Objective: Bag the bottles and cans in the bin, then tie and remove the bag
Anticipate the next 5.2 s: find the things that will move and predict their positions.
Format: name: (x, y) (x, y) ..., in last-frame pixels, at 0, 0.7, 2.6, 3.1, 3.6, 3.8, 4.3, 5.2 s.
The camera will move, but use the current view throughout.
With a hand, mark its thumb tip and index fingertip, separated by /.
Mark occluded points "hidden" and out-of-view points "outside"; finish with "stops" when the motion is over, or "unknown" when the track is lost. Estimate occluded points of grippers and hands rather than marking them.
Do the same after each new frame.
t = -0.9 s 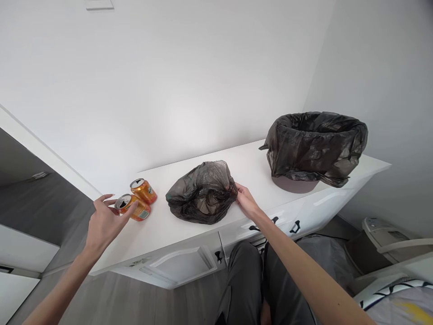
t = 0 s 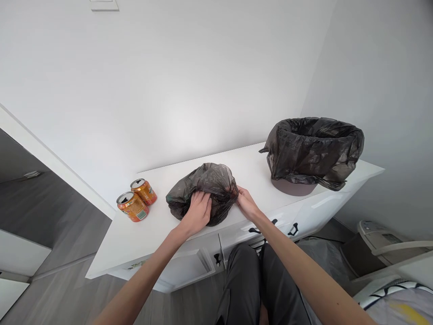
clear bottle with teal cap: hidden (188, 199) (110, 215) stops
clear bottle with teal cap: hidden hidden hidden hidden hidden hidden (175, 199) (157, 181)
loose black plastic bag: (203, 192) (202, 191) (198, 195) (199, 192) (198, 192) (200, 192) (191, 211) (216, 191)
left hand: (212, 202)/(217, 194) (194, 201)/(182, 198) unknown
right hand: (228, 190)/(230, 196) (226, 189)/(229, 195) (226, 189)/(228, 196) (226, 188)/(228, 195) (226, 188)/(229, 195) (226, 189)/(227, 194) (214, 205)/(211, 194) (237, 188)/(237, 179)

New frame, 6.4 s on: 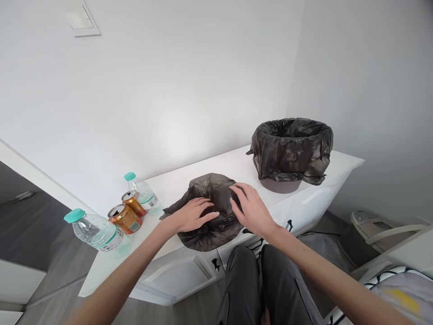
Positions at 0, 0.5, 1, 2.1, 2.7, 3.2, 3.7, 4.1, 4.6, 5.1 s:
loose black plastic bag: (206, 211) (206, 213) (207, 206) (191, 206) (204, 205) (202, 226) (189, 228) (183, 231) (183, 225) (192, 221)
left hand: (216, 215)/(214, 205) (206, 209)/(209, 194) (199, 192)/(198, 186) (172, 190)/(171, 175) (206, 206)/(207, 194) (214, 221)/(217, 211) unknown
right hand: (233, 200)/(230, 187) (223, 199)/(223, 194) (225, 199)/(226, 188) (231, 215)/(229, 212) (241, 207)/(243, 209) (214, 238)/(215, 248) (197, 202)/(194, 207) (197, 204)/(194, 208) (192, 242)/(189, 217) (207, 214)/(208, 212)

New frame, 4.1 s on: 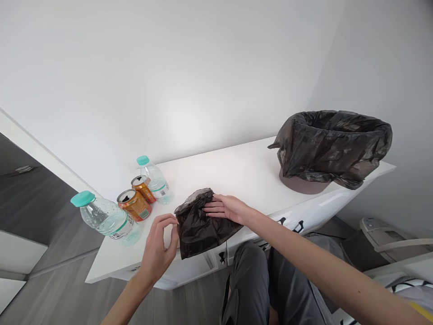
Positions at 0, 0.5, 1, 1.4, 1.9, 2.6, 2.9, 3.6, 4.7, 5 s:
loose black plastic bag: (203, 224) (206, 219) (214, 215) (208, 210) (210, 213) (210, 209) (210, 206) (235, 171) (258, 156) (259, 153)
left hand: (179, 231)/(183, 220) (189, 239)/(200, 226) (193, 215)/(195, 195) (214, 224)/(216, 204) (206, 227)/(209, 208) (205, 226)/(209, 207) (204, 225)/(205, 205) (206, 224)/(204, 203) unknown
right hand: (213, 195)/(208, 199) (214, 238)/(207, 209) (225, 208)/(224, 204) (218, 203)/(222, 204) (228, 199)/(227, 193) (205, 221)/(205, 204) (208, 218)/(206, 202) (238, 171)/(236, 166) (247, 166)/(250, 159) (247, 170)/(251, 160)

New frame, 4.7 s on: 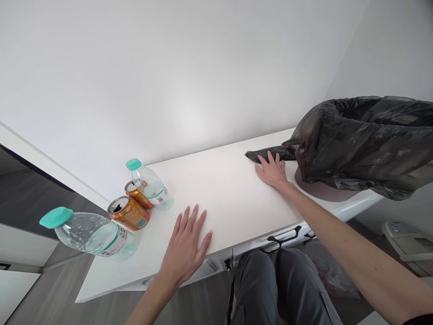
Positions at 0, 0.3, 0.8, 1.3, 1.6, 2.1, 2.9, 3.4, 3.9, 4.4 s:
loose black plastic bag: (271, 154) (300, 149) stops
small bin with black liner: (362, 148) (362, 148) (362, 148) (362, 148) (362, 148) (362, 148) (360, 146) (270, 160) (246, 169) (246, 169)
right hand: (257, 165)/(260, 157) (257, 171)/(262, 158) (261, 184)/(262, 172) unknown

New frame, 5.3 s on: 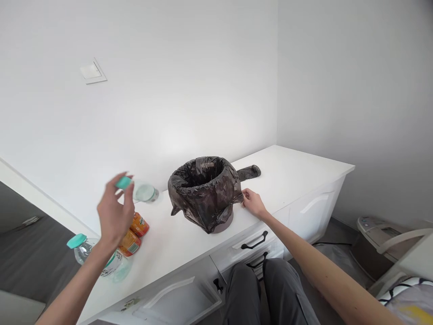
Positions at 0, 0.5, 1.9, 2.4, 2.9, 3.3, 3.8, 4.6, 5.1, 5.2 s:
orange soda can: (129, 243) (129, 243) (129, 243) (129, 243) (129, 243) (129, 243) (129, 243) (123, 244) (184, 181) (197, 167)
clear bottle with teal cap: (98, 258) (98, 258) (102, 260) (143, 220) (194, 170) (201, 182) hidden hidden hidden hidden
clear bottle with teal cap: (171, 187) (193, 164) (216, 175) (216, 175) (216, 175) (216, 175) hidden hidden hidden hidden

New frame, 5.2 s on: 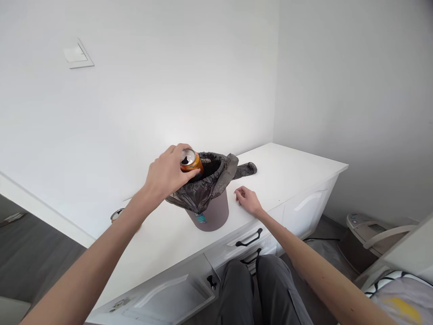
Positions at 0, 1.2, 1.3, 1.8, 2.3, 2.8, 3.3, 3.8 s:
orange soda can: (191, 163) (201, 179) (201, 179) (201, 179) (201, 179) (201, 179) hidden hidden
orange soda can: (119, 217) (119, 217) (119, 217) (118, 227) (152, 196) (187, 164) (194, 169) (194, 177)
left hand: (198, 169)/(191, 154) (125, 233)/(114, 221) (125, 234)/(114, 222) (134, 218)/(115, 216) unknown
right hand: (237, 192)/(236, 195) (236, 195)/(236, 198) (236, 196)/(236, 198) (237, 195)/(238, 197) (238, 193)/(237, 196) (238, 192)/(237, 195) (237, 194)/(236, 197) (235, 161)/(230, 173)

